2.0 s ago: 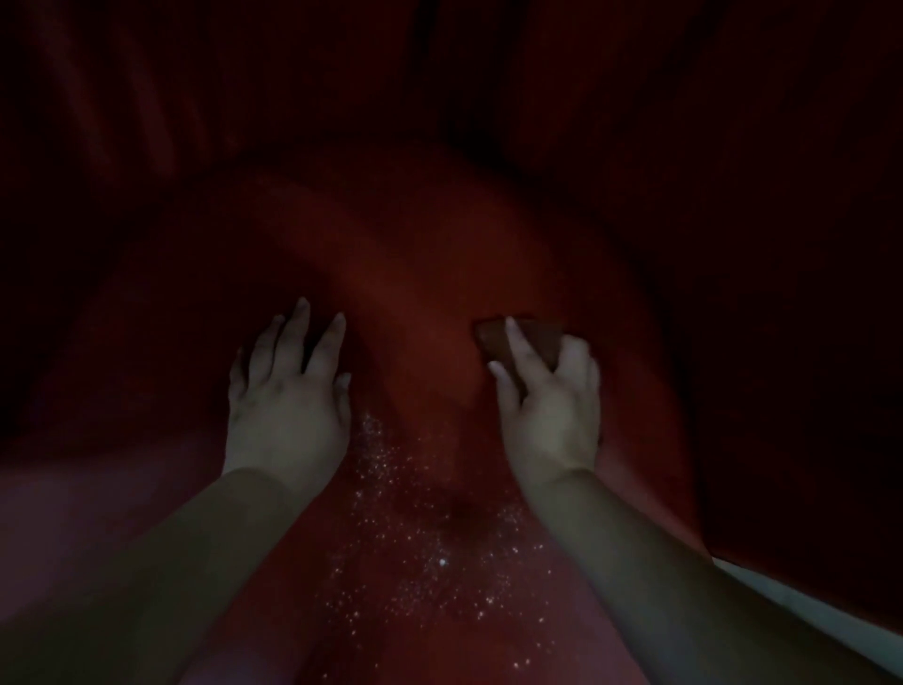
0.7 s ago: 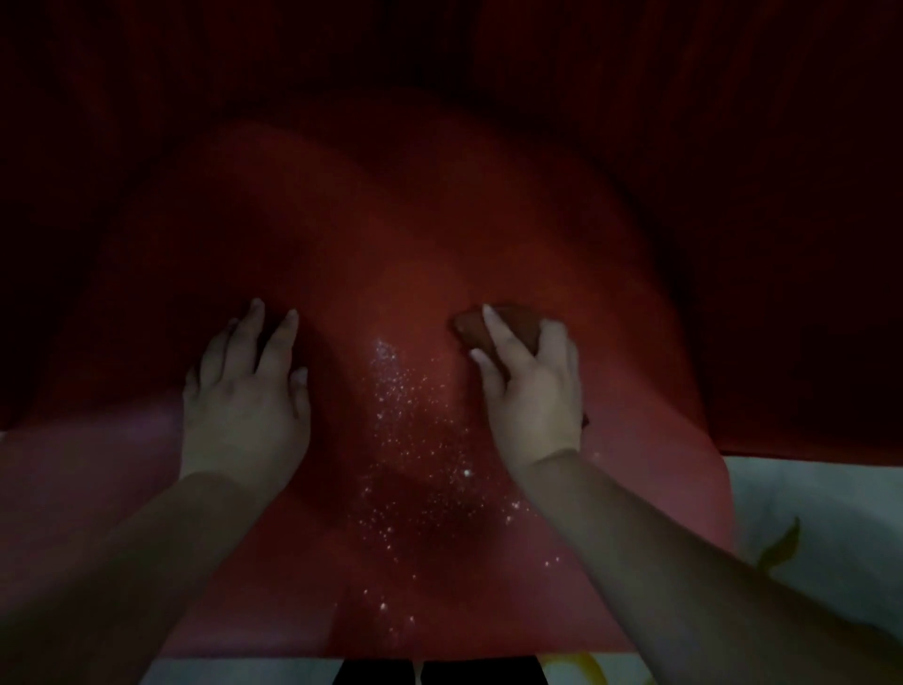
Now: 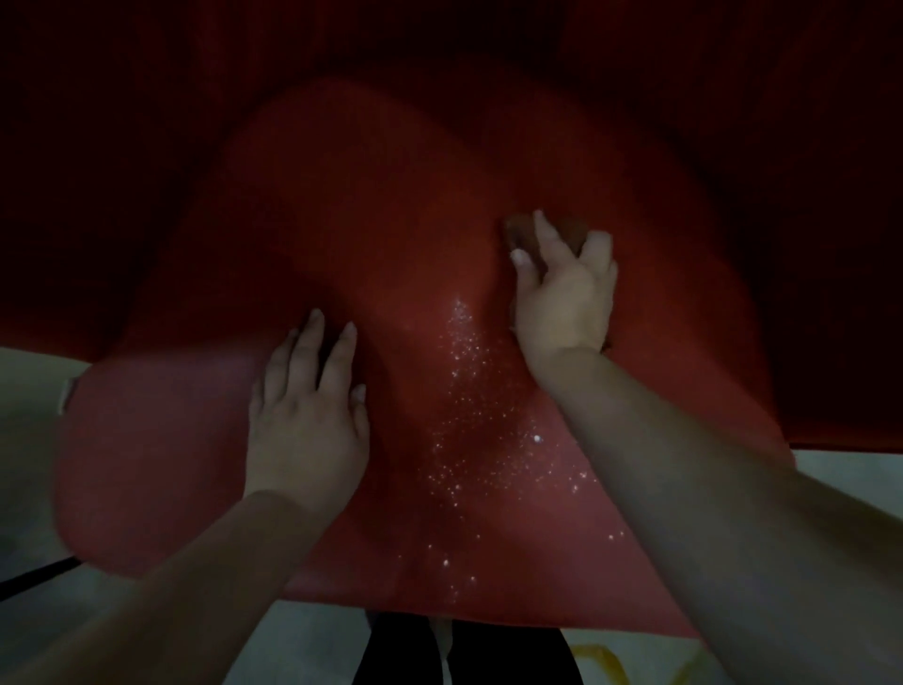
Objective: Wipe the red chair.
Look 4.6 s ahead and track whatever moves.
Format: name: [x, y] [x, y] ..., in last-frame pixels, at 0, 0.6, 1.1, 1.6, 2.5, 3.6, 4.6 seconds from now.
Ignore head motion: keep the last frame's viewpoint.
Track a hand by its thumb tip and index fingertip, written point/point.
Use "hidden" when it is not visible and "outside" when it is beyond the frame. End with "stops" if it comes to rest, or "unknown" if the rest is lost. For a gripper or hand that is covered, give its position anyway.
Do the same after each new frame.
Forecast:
folded brown cleaning cloth: [549, 243] [456, 328] [451, 306] [482, 300] [509, 372] [477, 345] [454, 484]
left hand: [352, 389]/[342, 329] [350, 420]/[341, 361] [332, 441]/[323, 384] [335, 449]/[319, 389] [345, 468]/[330, 405] [343, 489]/[329, 427] [337, 520]/[335, 449]
right hand: [517, 251]/[538, 209] [441, 357]/[430, 310] [439, 328]/[426, 284] [467, 322]/[457, 280] [483, 387]/[487, 343] [461, 371]/[452, 327] [435, 505]/[439, 456]

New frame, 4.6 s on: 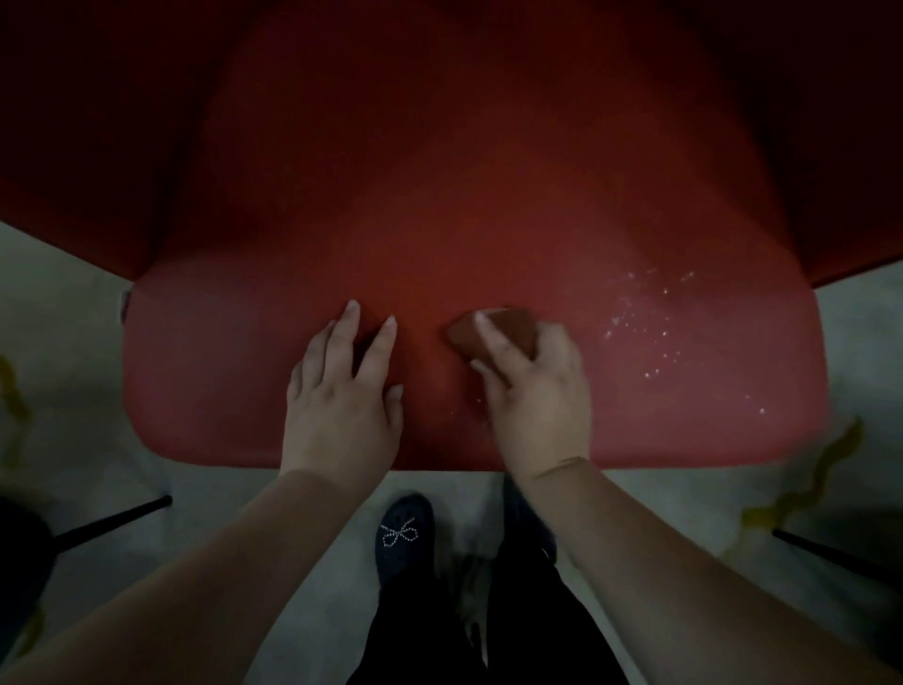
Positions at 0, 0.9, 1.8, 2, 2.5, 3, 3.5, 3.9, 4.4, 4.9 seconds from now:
folded brown cleaning cloth: [497, 338] [560, 411] [701, 406] [740, 395] [756, 349] [699, 311] [703, 267] [637, 279] [636, 265] [715, 288]
left hand: [392, 387]/[381, 322] [381, 404]/[372, 337] [498, 364]/[494, 298] [528, 353]/[521, 288] [520, 337]/[503, 272] [528, 319]/[510, 257] [527, 321]/[512, 256] [527, 323]/[513, 257] [512, 351]/[498, 284] [529, 376]/[511, 309]
right hand: [481, 361]/[479, 314] [537, 432]/[546, 386] [670, 418]/[690, 376] [711, 406]/[734, 365] [723, 354]/[754, 317] [681, 326]/[692, 282] [684, 280]/[691, 237] [622, 302]/[618, 259] [617, 282]/[618, 240] [689, 296]/[710, 256]

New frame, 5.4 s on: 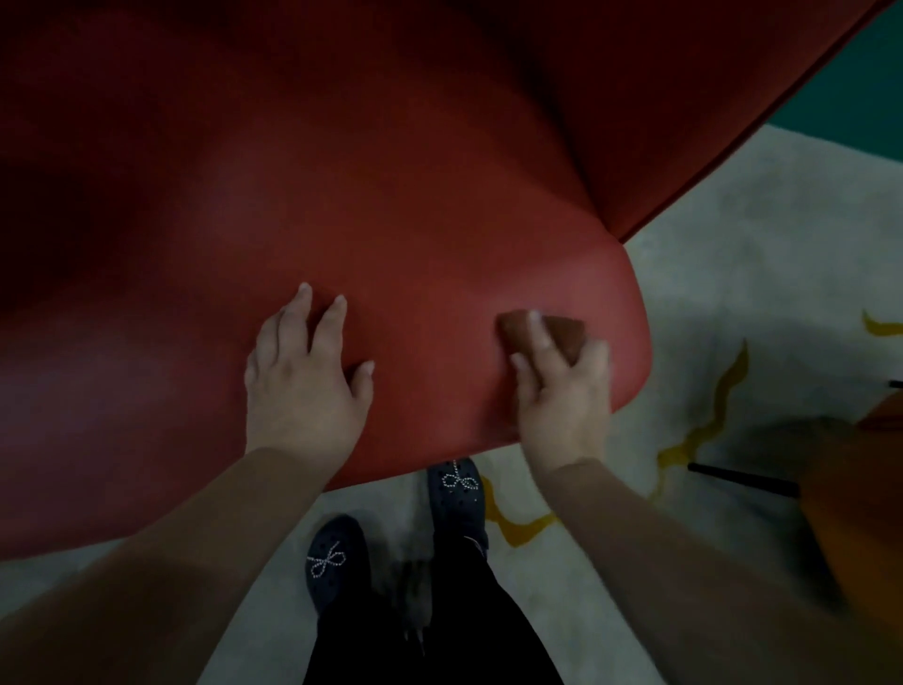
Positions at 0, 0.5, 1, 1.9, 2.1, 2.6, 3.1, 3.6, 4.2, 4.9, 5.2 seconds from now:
folded brown cleaning cloth: [543, 340] [551, 287] [568, 181] [389, 334] [429, 350] [403, 358] hidden hidden hidden hidden hidden
left hand: [366, 363]/[332, 300] [368, 343]/[340, 279] [310, 305]/[280, 246] [270, 395]/[244, 340] [245, 418]/[222, 358] outside unknown
right hand: [518, 354]/[535, 310] [528, 292]/[544, 256] [554, 172]/[583, 156] [388, 367]/[364, 326] [420, 380]/[400, 342] [326, 383]/[325, 280] unknown

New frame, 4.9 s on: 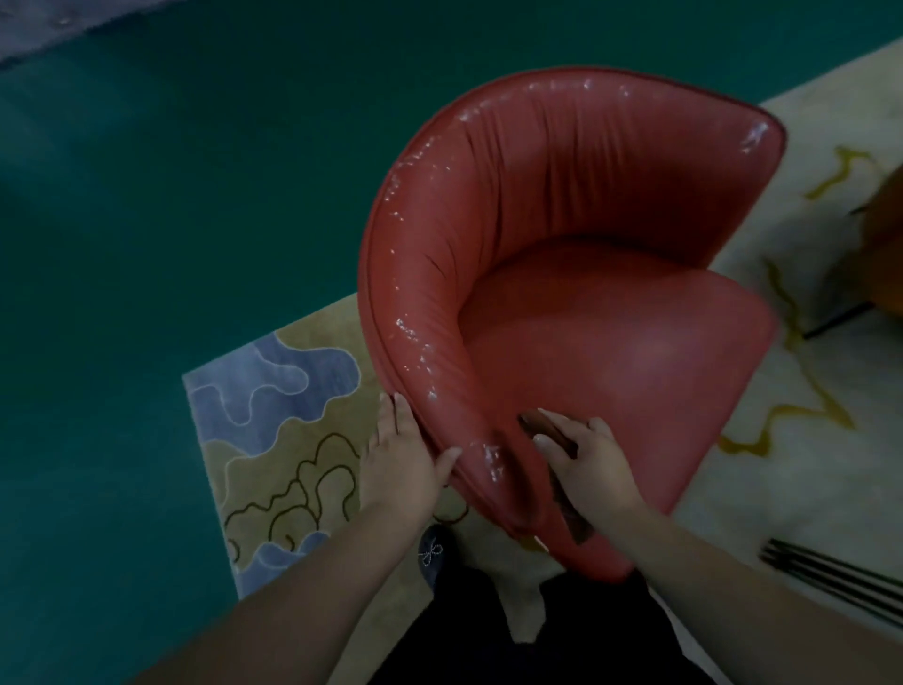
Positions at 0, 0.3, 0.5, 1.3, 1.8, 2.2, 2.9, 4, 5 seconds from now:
folded brown cleaning cloth: [552, 442] [539, 459] [518, 460] [500, 468] [483, 429] [467, 414] [452, 404] [429, 366] [410, 334]
left hand: [459, 442]/[392, 390] [456, 444]/[398, 389] [455, 443]/[397, 388] [456, 444]/[395, 387] [451, 447]/[391, 387] [441, 429]/[380, 365] [435, 432]/[376, 353] [423, 405]/[359, 323] [402, 375]/[355, 293]
right hand: [539, 434]/[542, 406] [531, 452]/[534, 422] [514, 448]/[516, 423] [492, 460]/[490, 429] [471, 434]/[467, 399] [454, 428]/[448, 395] [444, 421]/[433, 389] [420, 386]/[407, 358] [403, 345]/[392, 324]

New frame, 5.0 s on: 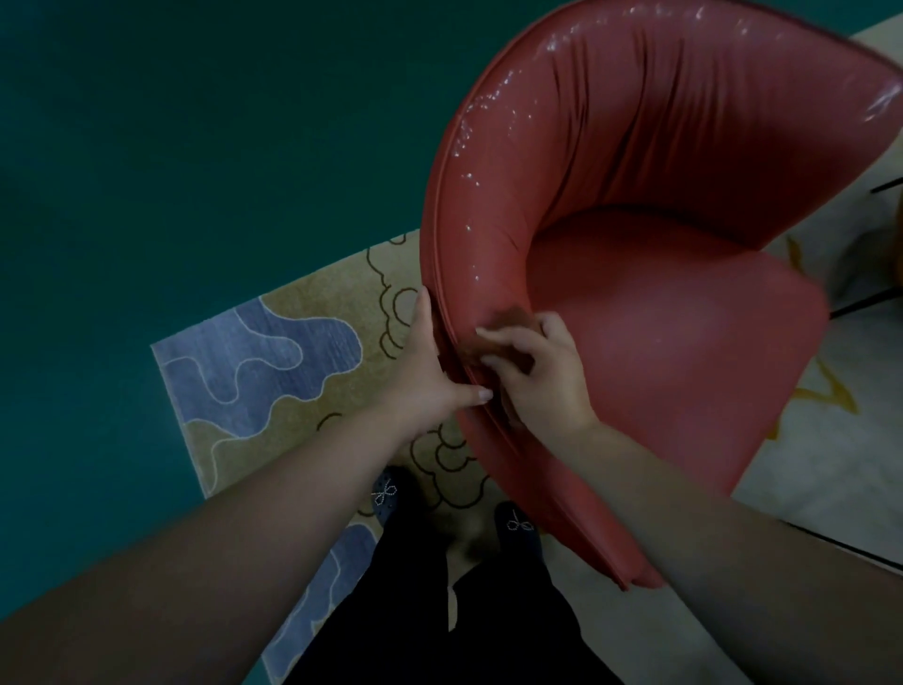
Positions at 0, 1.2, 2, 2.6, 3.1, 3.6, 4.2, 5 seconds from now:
folded brown cleaning cloth: [501, 342] [488, 277] [500, 188] [473, 147] [483, 110] [492, 126] [510, 118] [507, 73]
left hand: [492, 395]/[423, 283] [465, 314]/[421, 210] [435, 188]/[423, 162] [437, 192]/[425, 160] [441, 196]/[426, 164] [445, 179]/[433, 149] [449, 152]/[440, 135] [444, 118]/[451, 152]
right hand: [489, 354]/[479, 328] [468, 300]/[462, 263] [479, 198]/[481, 163] [452, 160]/[452, 136] [462, 125]/[465, 97] [468, 139]/[474, 112] [489, 125]/[496, 105] [485, 87]/[489, 62]

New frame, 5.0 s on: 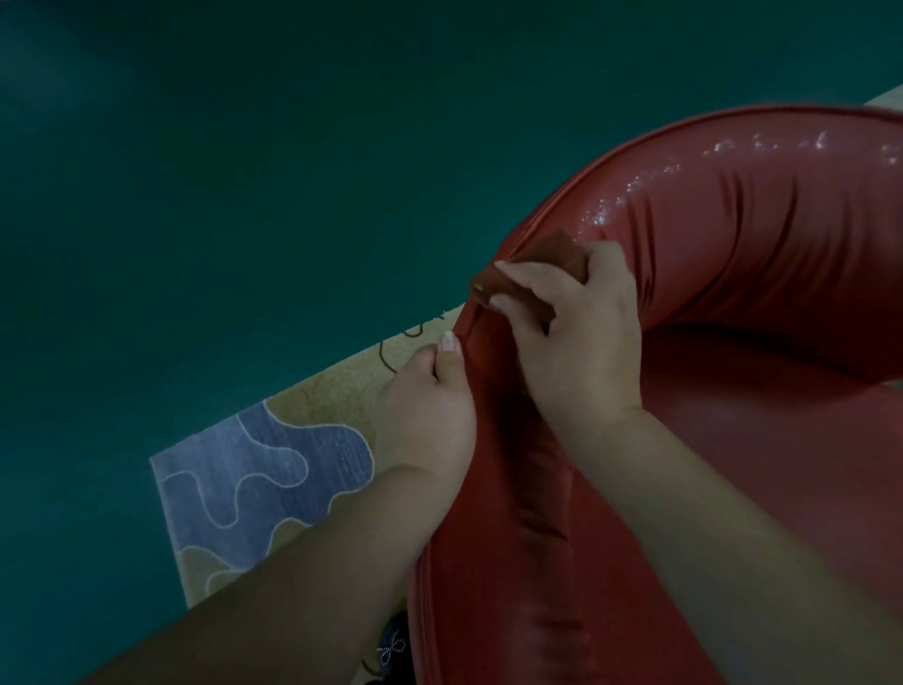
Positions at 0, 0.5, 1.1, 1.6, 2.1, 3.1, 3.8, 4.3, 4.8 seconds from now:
folded brown cleaning cloth: [533, 275] [506, 336] [580, 275] [575, 336] [529, 312] [580, 275] [563, 321] [609, 300] [673, 192]
left hand: [442, 332]/[452, 390] [439, 337]/[464, 370] [453, 333]/[464, 354] [449, 337]/[459, 361] [451, 337]/[462, 361] [452, 337]/[441, 308] [434, 344]/[448, 341] [451, 335]/[470, 331] [552, 196]/[562, 172]
right hand: [500, 295]/[506, 259] [481, 355]/[476, 325] [549, 285]/[565, 238] [545, 350]/[564, 301] [490, 323]/[499, 284] [542, 281]/[556, 241] [524, 337]/[530, 300] [579, 284]/[593, 253] [652, 178]/[676, 147]

